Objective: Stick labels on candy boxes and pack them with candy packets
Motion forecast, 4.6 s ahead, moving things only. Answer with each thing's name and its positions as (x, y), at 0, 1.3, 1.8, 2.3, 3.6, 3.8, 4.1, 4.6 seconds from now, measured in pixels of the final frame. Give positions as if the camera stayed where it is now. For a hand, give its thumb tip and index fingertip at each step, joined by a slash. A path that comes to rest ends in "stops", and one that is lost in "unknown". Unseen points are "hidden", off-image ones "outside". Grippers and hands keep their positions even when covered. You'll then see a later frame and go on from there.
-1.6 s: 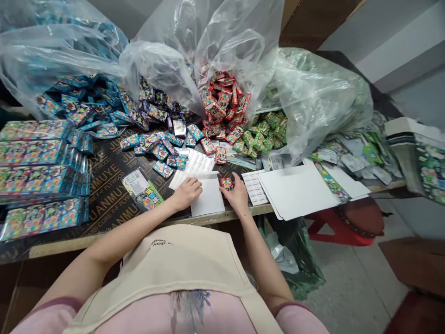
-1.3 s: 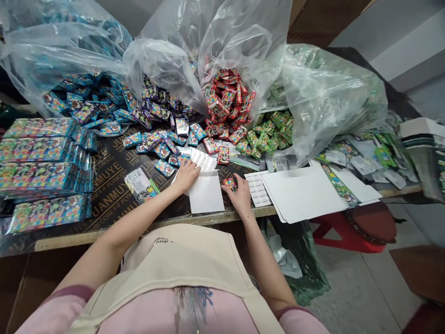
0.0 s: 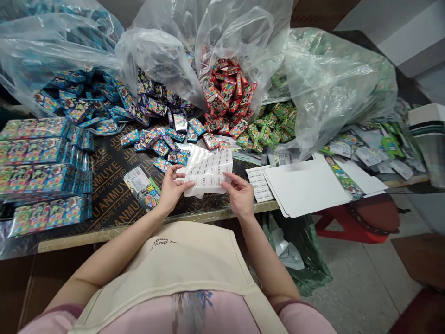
red candy packet: hidden (231, 180) (221, 179) (223, 184) stops
printed label sheet: (208, 170) (199, 163) stops
blank white backing sheet: hidden (199, 192) (211, 192) (211, 194) (166, 212) stops
printed candy box: (143, 187) (143, 187) (143, 187) (143, 187) (155, 196) (157, 198) (154, 202) (145, 183)
left hand: (195, 182)/(182, 168) (190, 177)/(186, 179) (205, 179)/(201, 178) (203, 176)/(200, 179) (147, 175)/(154, 172) (152, 181)/(156, 181) (151, 184)/(153, 183) (126, 172)/(120, 169)
right hand: (220, 182)/(223, 173) (228, 180)/(233, 171) (218, 184)/(224, 171) (207, 176)/(205, 180) (167, 163)/(172, 138) (149, 174)/(147, 145) (149, 178)/(141, 152) (168, 158)/(176, 144)

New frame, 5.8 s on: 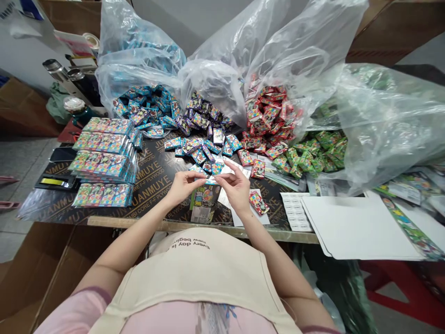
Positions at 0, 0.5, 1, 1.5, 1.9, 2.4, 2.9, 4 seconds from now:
printed candy box: (204, 199) (204, 203) (206, 203) (203, 204) (202, 204) (206, 195) (107, 196) (103, 195)
left hand: (206, 181)/(206, 179) (204, 190)/(203, 191) (199, 189)/(202, 191) (200, 188)/(201, 191) (200, 187)/(202, 189) (191, 203)/(194, 191) (99, 210)/(109, 194) (167, 194)/(175, 184)
right hand: (216, 177)/(222, 162) (217, 187)/(216, 174) (219, 177)/(222, 179) (202, 183)/(209, 186) (206, 182)/(207, 182) (210, 196)/(208, 185) (213, 189)/(213, 184) (271, 177)/(271, 168)

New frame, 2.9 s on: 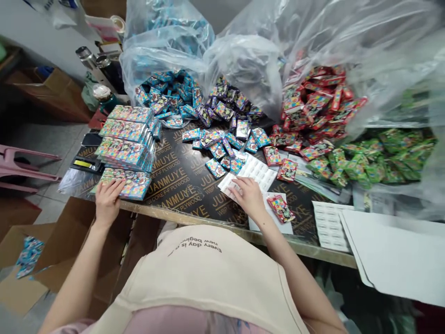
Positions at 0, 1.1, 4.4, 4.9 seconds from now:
left hand: (118, 195)/(126, 181) (180, 187)/(189, 179) unknown
right hand: (229, 188)/(230, 182) (301, 181)/(304, 170) unknown

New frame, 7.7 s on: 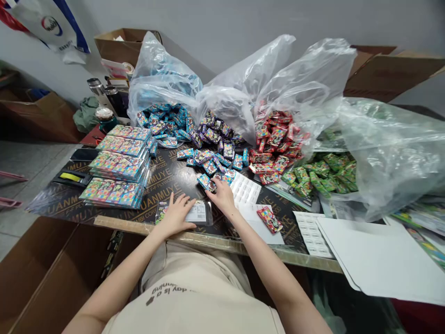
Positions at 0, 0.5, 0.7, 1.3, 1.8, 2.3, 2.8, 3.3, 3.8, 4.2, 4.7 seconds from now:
printed candy box: (183, 213) (174, 213) (174, 213) (181, 207) (183, 208) (174, 211) (178, 209) (179, 210) (184, 208) (189, 202) (180, 201)
blue candy packet: (207, 184) (204, 209) (207, 211) (219, 211) (221, 210) (220, 214) (216, 208) (212, 213) (216, 211) (220, 205) hidden
left hand: (196, 224)/(197, 199) (205, 213)/(199, 209) (210, 219)/(206, 215) (192, 220)/(199, 192) (197, 225)/(211, 207) (194, 226)/(206, 205) (193, 222)/(203, 198) (193, 223)/(206, 198) (196, 222)/(207, 191) (200, 215)/(206, 184) (203, 201)/(200, 184)
right hand: (207, 188)/(210, 180) (223, 197)/(210, 200) (210, 223)/(211, 195) (216, 221)/(218, 200) (218, 219)/(221, 200) (217, 221)/(219, 204) (212, 217)/(215, 201) (210, 223)/(211, 205) (212, 226)/(212, 201) (212, 219)/(216, 195) (230, 169)/(229, 163)

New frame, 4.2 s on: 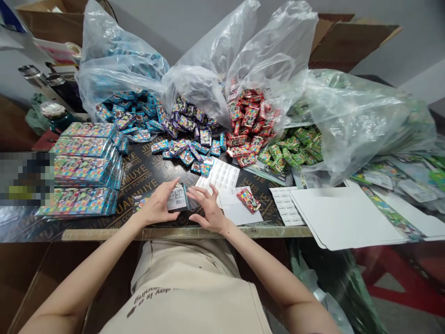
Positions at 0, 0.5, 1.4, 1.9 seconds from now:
printed candy box: (163, 199) (155, 199) (149, 205) (155, 203)
purple candy packet: hidden (210, 153) (182, 201) (192, 191)
left hand: (178, 210)/(179, 178) (180, 195)/(175, 177) (189, 212)/(188, 215) (171, 211)/(170, 180)
right hand: (189, 212)/(190, 187) (204, 157)/(203, 151) (184, 209)/(186, 185) (193, 201)/(192, 183)

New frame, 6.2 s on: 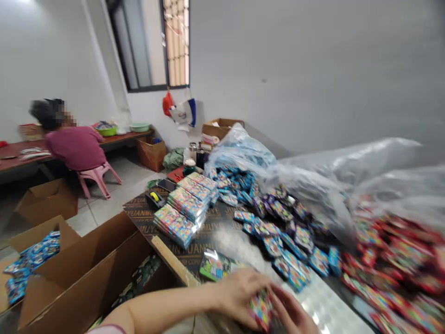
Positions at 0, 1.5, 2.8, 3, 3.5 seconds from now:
printed candy box: (219, 269) (244, 274) (215, 262) stops
red candy packet: (261, 308) (274, 294) hidden hidden hidden
green candy packet: hidden hidden hidden (283, 275) (269, 314)
left hand: (270, 324)/(274, 286) (242, 293)/(250, 247) (275, 284)/(271, 271) (278, 277)/(277, 281) (267, 296)/(263, 305)
right hand: (274, 292)/(269, 283) (292, 313)/(316, 295) unknown

